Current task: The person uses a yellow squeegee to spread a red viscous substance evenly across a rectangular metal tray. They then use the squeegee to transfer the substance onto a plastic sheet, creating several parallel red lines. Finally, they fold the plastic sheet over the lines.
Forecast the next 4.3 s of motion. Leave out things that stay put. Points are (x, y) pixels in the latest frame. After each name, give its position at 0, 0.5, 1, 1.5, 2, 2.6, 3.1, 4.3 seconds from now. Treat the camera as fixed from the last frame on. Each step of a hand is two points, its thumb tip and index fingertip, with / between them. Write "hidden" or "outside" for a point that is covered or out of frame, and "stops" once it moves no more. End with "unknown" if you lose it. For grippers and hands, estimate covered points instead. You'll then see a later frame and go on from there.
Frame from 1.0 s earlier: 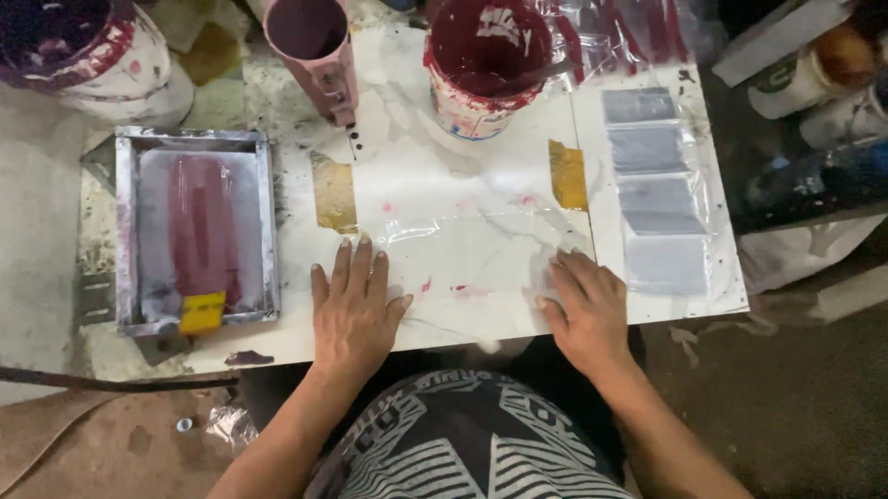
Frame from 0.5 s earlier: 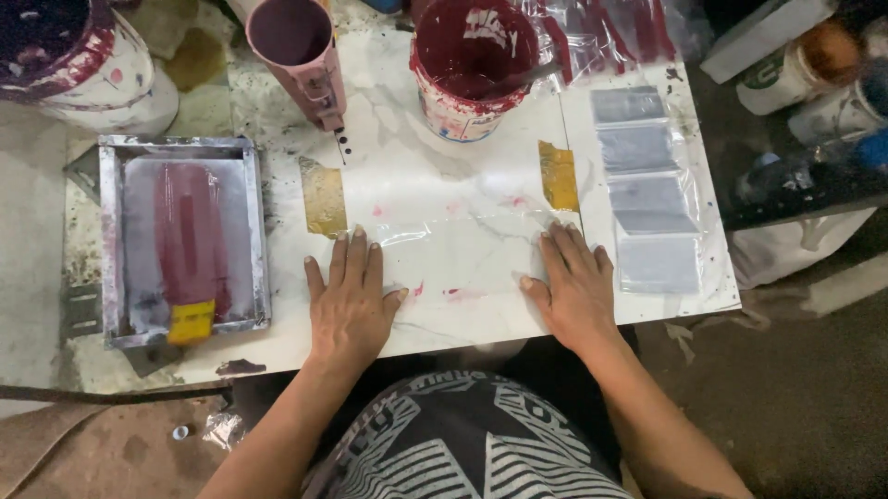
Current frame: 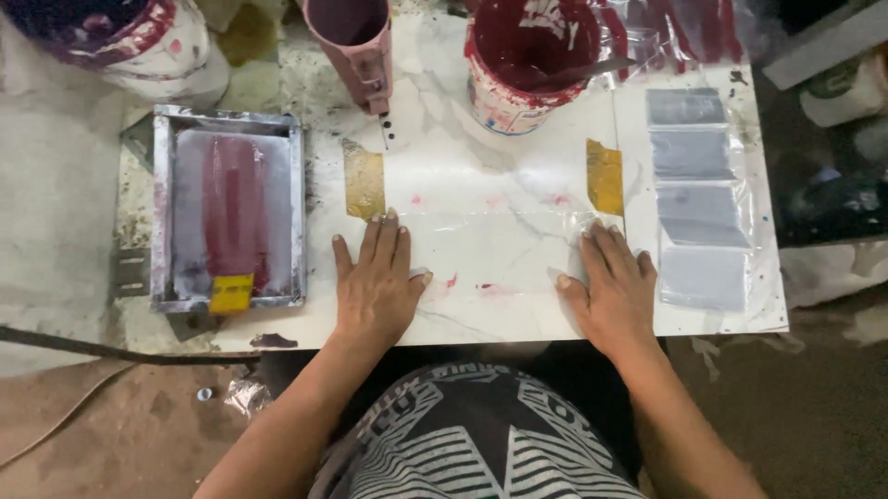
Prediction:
clear plastic sheet: (494, 252) (483, 256) (491, 252) (493, 252) (497, 253) (496, 253) (491, 259) (484, 268)
left hand: (423, 275)/(404, 233) (379, 244)/(359, 243) (431, 272)/(409, 237) (425, 272)/(405, 235) (421, 271)/(404, 237) (434, 294)/(431, 268) (429, 302)/(423, 278) (453, 318)/(448, 282)
right hand: (562, 276)/(583, 239) (558, 277)/(580, 241) (563, 274)/(582, 239) (566, 272)/(584, 239) (577, 267)/(598, 236) (564, 299)/(571, 270) (564, 307)/(576, 278) (511, 337)/(517, 299)

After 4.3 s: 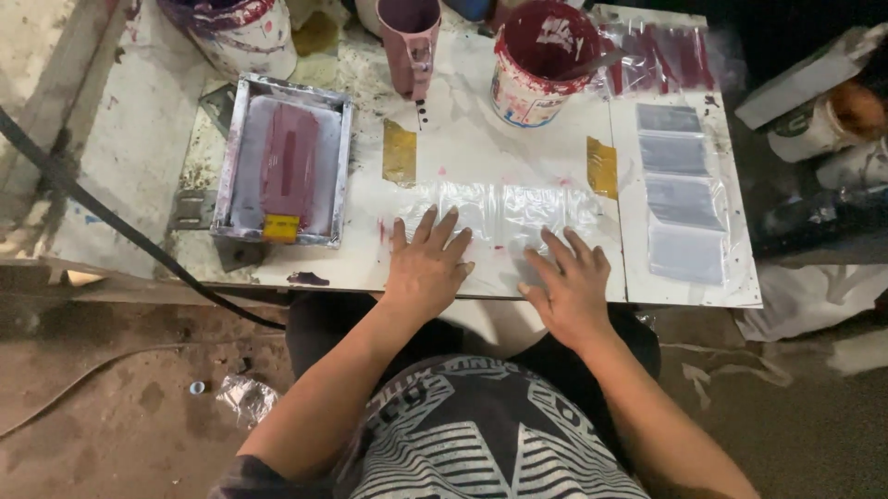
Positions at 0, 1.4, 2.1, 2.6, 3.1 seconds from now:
left hand: (469, 266)/(467, 234) (465, 269)/(459, 239) (464, 266)/(451, 226) (462, 266)/(445, 225) (458, 264)/(442, 223)
right hand: (520, 283)/(526, 251) (566, 260)/(583, 237) stops

